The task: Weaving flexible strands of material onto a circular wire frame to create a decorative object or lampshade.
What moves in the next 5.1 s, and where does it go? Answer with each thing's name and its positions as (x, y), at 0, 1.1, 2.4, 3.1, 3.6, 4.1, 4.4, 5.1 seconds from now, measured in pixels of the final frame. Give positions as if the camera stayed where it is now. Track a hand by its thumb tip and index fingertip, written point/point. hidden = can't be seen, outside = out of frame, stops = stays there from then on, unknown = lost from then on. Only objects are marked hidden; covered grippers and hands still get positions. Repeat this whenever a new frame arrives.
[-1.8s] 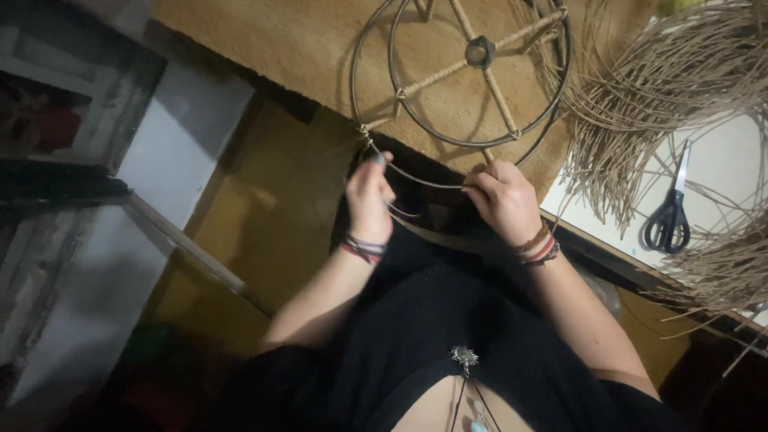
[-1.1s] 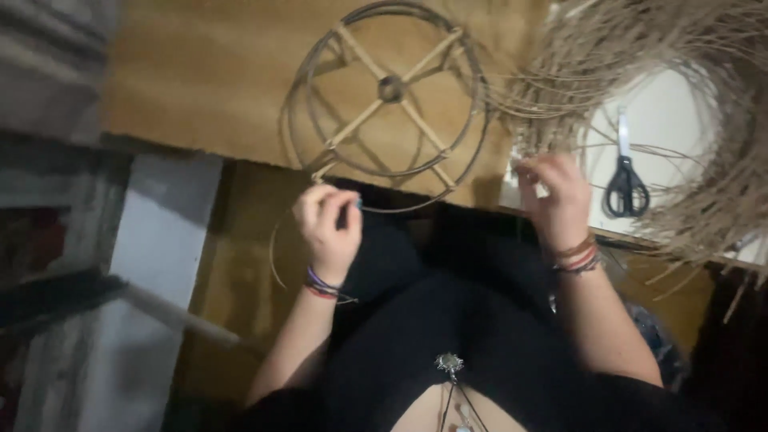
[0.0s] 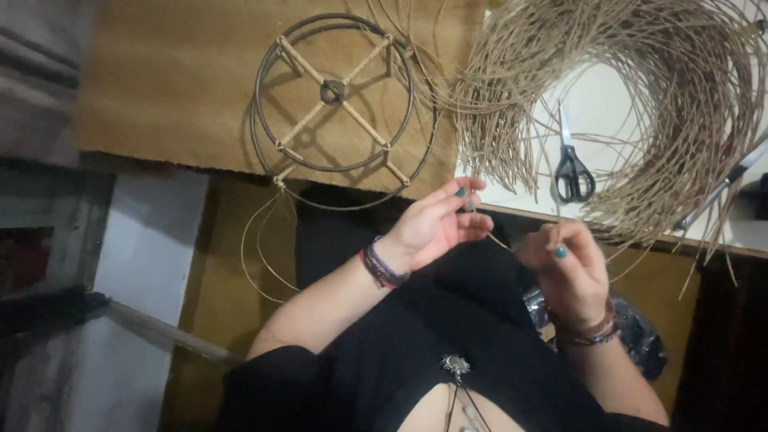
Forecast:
thin tan weaving strand: (510, 248) (444, 339) (328, 234) (372, 208) (392, 230) (380, 220) (379, 241) (373, 207)
left hand: (465, 194)/(481, 183) (428, 194)/(446, 182) (233, 208)/(237, 205) (345, 220)/(347, 209) (378, 216)/(383, 211) (369, 231)/(354, 199) (372, 266)/(365, 220) (343, 175)/(351, 167)
right hand: (558, 249)/(548, 249) (467, 244)/(467, 238) (422, 251)/(422, 256) (383, 215)/(394, 183) (396, 241)/(395, 234) (393, 220)/(386, 226) (392, 224)/(385, 230) (391, 225)/(388, 222)

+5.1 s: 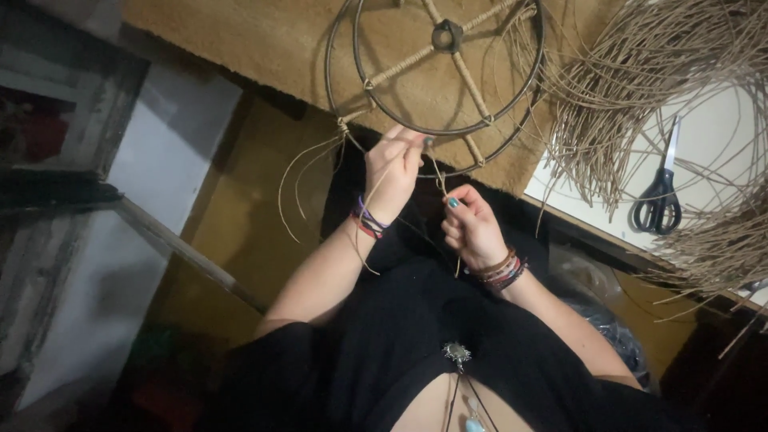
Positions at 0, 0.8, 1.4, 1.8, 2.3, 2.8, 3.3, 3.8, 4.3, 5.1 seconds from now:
thin tan weaving strand: (439, 178) (431, 220) (424, 181) (428, 178) (426, 190) (420, 218) (406, 236) (288, 138) hidden hidden
left hand: (423, 134)/(434, 128) (429, 234)/(433, 230) (427, 181)/(433, 183) (418, 184)/(414, 164) (419, 187)/(430, 190) (425, 187)/(425, 208) (431, 177)/(425, 164) (333, 134)/(325, 140) (407, 181)/(410, 179) (515, 162)/(538, 177)
right hand: (449, 202)/(446, 198) (439, 217)/(420, 203) (454, 183)/(459, 182) (442, 180)/(437, 173) (436, 179)/(434, 173) (430, 175)/(435, 173) (429, 176)/(432, 172) (429, 174)/(436, 172) (551, 174)/(547, 168) (614, 234)/(616, 224)

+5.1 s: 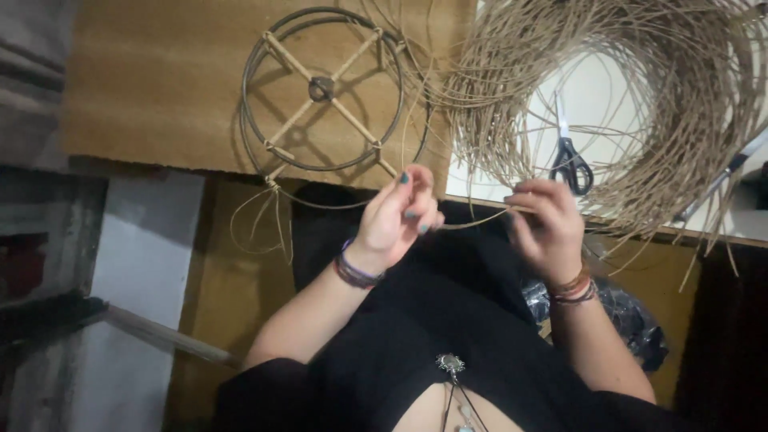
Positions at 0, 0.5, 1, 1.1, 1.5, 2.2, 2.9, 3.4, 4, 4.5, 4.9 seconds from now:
thin tan weaving strand: (462, 226) (427, 264) (458, 247) (450, 259) (436, 265) (326, 223) (352, 287) (371, 220) (368, 222) (361, 239) (345, 213)
left hand: (408, 173)/(429, 180) (323, 212)/(338, 229) (380, 202)/(397, 192) (397, 206)/(419, 195) (389, 210)/(414, 204) (254, 170)/(255, 164) (308, 234)/(339, 233) (340, 229)/(348, 224) (378, 195)/(380, 190) (364, 270)/(356, 223) (337, 187)/(342, 185)
right hand: (512, 209)/(510, 199) (558, 180)/(539, 185) (503, 242)/(497, 243) (463, 251)/(458, 251) (454, 250)/(448, 251) (444, 256)/(440, 257) (397, 231)/(386, 237) (384, 223)/(391, 184) (391, 218)/(385, 208) (385, 224)/(379, 228) (384, 225)/(379, 224)

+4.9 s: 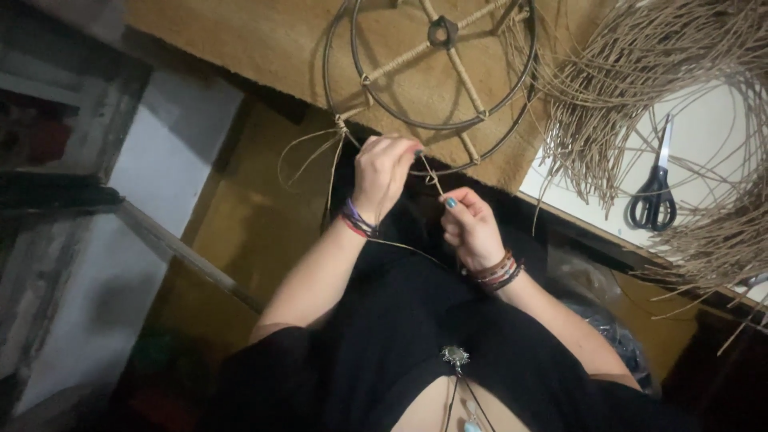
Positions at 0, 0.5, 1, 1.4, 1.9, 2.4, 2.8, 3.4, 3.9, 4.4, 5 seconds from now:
thin tan weaving strand: (432, 179) (430, 174) (424, 236) (414, 227) (361, 209) (345, 212) stops
thin tan weaving strand: hidden hidden hidden hidden hidden hidden (623, 195) (560, 224) (510, 247) (476, 254) (445, 269)
left hand: (418, 148)/(423, 147) (398, 114)/(408, 116) (401, 204)/(417, 200) (432, 175)/(434, 167) (336, 134)/(348, 132) (345, 182)/(342, 181) (547, 182)/(557, 168) (532, 140)/(551, 142) (500, 188)/(514, 196) (528, 168)/(540, 176) (468, 184)/(490, 194)
right hand: (448, 201)/(442, 200) (446, 210)/(441, 209) (427, 211)/(419, 221) (444, 182)/(443, 165) (449, 172)/(449, 168) (575, 178)/(583, 165) (630, 193)/(636, 187) (656, 196)/(664, 200) (706, 141)/(758, 123) (611, 208)/(585, 192) (519, 221)/(495, 212)

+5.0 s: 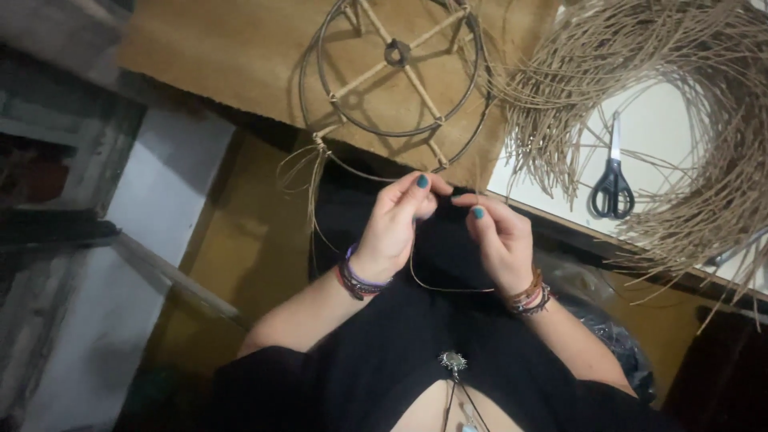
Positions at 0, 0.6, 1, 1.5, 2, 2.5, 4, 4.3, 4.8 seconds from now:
thin tan weaving strand: (414, 258) (464, 287) (407, 187) (394, 183) (380, 187) (413, 225) (423, 203) (413, 206) (410, 179)
left hand: (426, 177)/(448, 185) (446, 188)/(460, 183) (312, 118)/(319, 111) (321, 123)/(327, 119) (308, 133)/(309, 131) (338, 186)/(377, 195) (406, 202)/(407, 169) (411, 223)/(414, 189) (387, 141)/(393, 143)
right hand: (478, 208)/(456, 203) (449, 210)/(432, 204) (492, 219)/(472, 223) (468, 250)/(465, 251) (459, 241)/(457, 247) (455, 227)/(444, 230) (433, 200)/(424, 203) (423, 203)/(415, 206) (427, 203)/(423, 195)

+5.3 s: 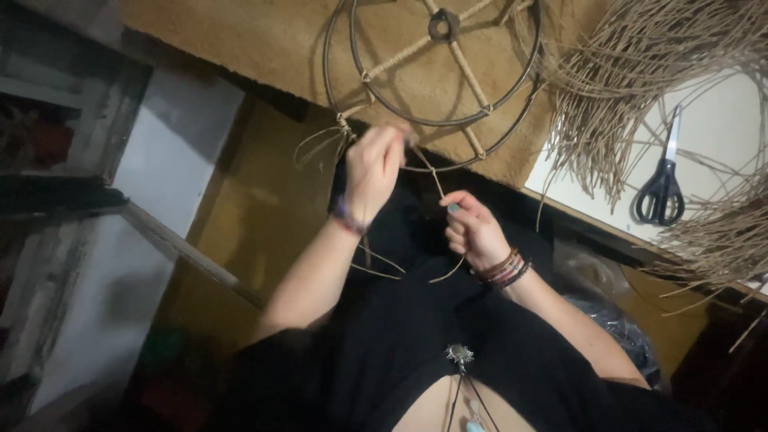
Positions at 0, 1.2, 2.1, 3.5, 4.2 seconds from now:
thin tan weaving strand: (433, 172) (422, 229) (335, 225) hidden hidden
thin tan weaving strand: hidden hidden hidden (632, 290) (531, 243)
left hand: (398, 137)/(406, 139) (432, 178)/(432, 177) (320, 162)/(316, 161) (595, 203)/(613, 214) (439, 154)/(449, 172)
right hand: (451, 210)/(443, 200) (451, 171)/(459, 170) (580, 164)/(576, 149) (754, 293)/(733, 303) (758, 242)/(741, 247)

